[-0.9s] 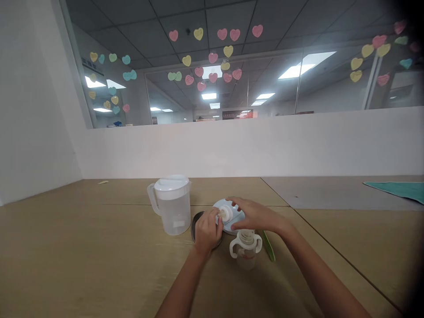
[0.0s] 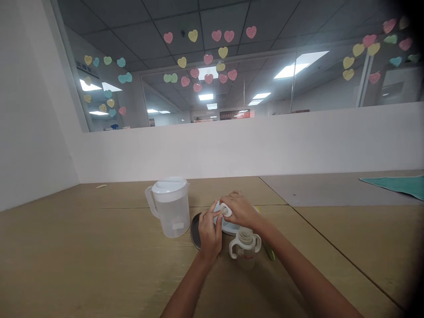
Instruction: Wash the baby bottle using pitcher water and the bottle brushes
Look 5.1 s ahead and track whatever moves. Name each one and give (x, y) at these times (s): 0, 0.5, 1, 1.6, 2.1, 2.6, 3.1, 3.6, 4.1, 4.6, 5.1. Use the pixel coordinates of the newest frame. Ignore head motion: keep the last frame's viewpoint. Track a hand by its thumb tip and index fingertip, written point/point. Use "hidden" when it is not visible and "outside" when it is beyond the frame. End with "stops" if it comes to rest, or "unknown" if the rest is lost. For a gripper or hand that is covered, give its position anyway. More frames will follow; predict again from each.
white bottle collar with nipple: (225, 210) (233, 203) (251, 219) (245, 229) (245, 234) (244, 234) (244, 233) (244, 235) (244, 236) (242, 235) (242, 232)
clear plastic bottle cap: hidden hidden (209, 225) (209, 225) (209, 225) (209, 225) (209, 225) (209, 225) (209, 225) (206, 221) (202, 211)
left hand: (219, 217)/(221, 215) (229, 226)/(226, 208) (252, 245)/(251, 230) (252, 243)/(240, 219) (256, 249)/(241, 218) (257, 251)/(246, 224) (256, 252)/(237, 215) (254, 250)/(238, 216) (256, 251)/(243, 223) (210, 214)/(210, 208) (203, 215)/(200, 205)
right hand: (223, 214)/(222, 207) (229, 207)/(235, 203) (255, 227)/(248, 215) (252, 238)/(242, 225) (241, 222)/(243, 225) (241, 218)/(240, 219) (243, 237)/(238, 222) (233, 225)/(236, 220) (239, 237)/(231, 221) (239, 242)/(230, 214) (237, 220)/(234, 206)

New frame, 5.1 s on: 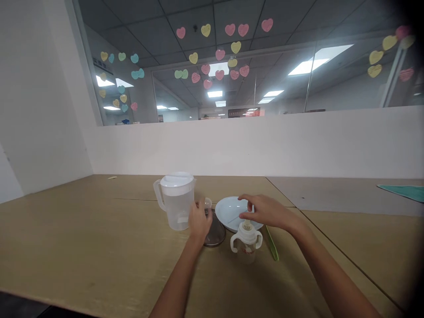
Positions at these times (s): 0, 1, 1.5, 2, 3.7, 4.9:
clear plastic bottle cap: (207, 207) (248, 221) (245, 222) stops
left hand: (208, 210)/(205, 200) (260, 250)/(241, 209) (261, 251)/(243, 211) (259, 246)/(246, 213) unknown
right hand: (242, 217)/(240, 203) (256, 236)/(243, 221) (256, 238)/(244, 221) (254, 242)/(242, 220) unknown

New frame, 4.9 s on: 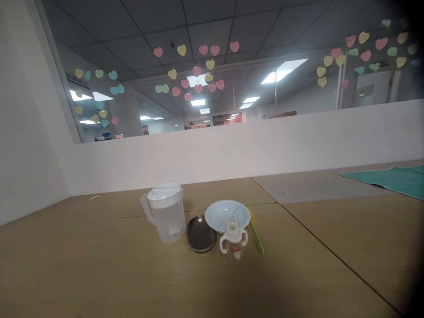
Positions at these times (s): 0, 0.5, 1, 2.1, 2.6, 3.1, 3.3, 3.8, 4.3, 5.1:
white bottle collar with nipple: (233, 231) (233, 231) (231, 229) (234, 231) (234, 231) (235, 230) (234, 227) (234, 228) (238, 230) (235, 221)
clear plastic bottle cap: (233, 224) (233, 224) (231, 221) (246, 206) hidden hidden hidden hidden hidden hidden

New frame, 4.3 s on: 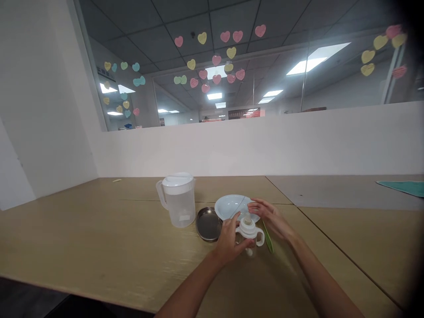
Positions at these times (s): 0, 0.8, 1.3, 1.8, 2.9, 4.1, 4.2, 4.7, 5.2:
translucent plastic pitcher with white lid: (180, 201) (180, 201) (180, 201) (180, 201) (180, 201) (179, 198) (180, 195) (205, 196) (206, 197)
baby bottle with white handles: (249, 241) (247, 239) (246, 239) (246, 237) (246, 235) (244, 236) (244, 236) (244, 236) (240, 236)
white bottle collar with nipple: (247, 224) (245, 215) (268, 197) (263, 204) (252, 207) (252, 215) (250, 217) hidden hidden
left hand: (253, 243)/(240, 213) (251, 240)/(238, 213) (250, 239)/(238, 212) (250, 240)/(240, 215) (249, 239)/(242, 215) (190, 204)/(165, 200) (191, 204)/(166, 199) (205, 209)/(195, 194) (207, 210)/(197, 194)
right hand: (258, 210)/(251, 200) (250, 225)/(243, 210) (263, 201)/(269, 195) (255, 204)/(268, 202) (251, 210)/(253, 207) (253, 216)/(249, 212) (253, 216)/(248, 214) (258, 208)/(255, 222) (245, 218)/(250, 232)

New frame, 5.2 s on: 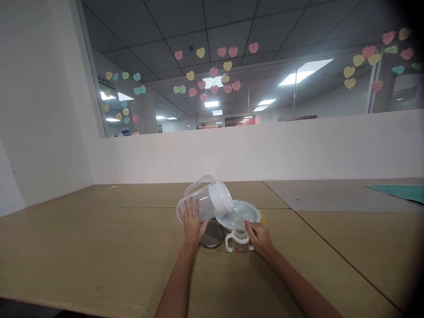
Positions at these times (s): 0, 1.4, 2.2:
translucent plastic pitcher with white lid: (207, 202) (216, 206) (181, 199)
left hand: (208, 216)/(197, 200) (212, 224)/(199, 204) (192, 211)/(167, 206)

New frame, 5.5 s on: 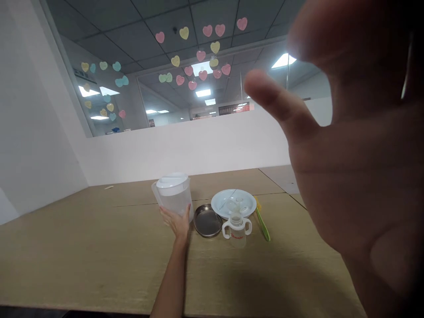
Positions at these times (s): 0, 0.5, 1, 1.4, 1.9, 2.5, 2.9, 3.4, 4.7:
yellow sponge brush with green handle: (262, 222) (262, 222) (262, 220) (264, 216) (265, 211) (258, 197) (238, 197) (245, 195) (251, 201)
bottle straw with white weight: hidden hidden hidden hidden hidden (227, 186) (212, 192) (217, 195) hidden
left hand: (189, 204)/(161, 207) (226, 199)/(230, 199) (237, 216)/(234, 213) (235, 212)/(231, 212) (232, 207)/(229, 207) (221, 195)/(224, 196) (214, 200)/(217, 195) (214, 200)/(216, 198) (207, 209)/(206, 211)

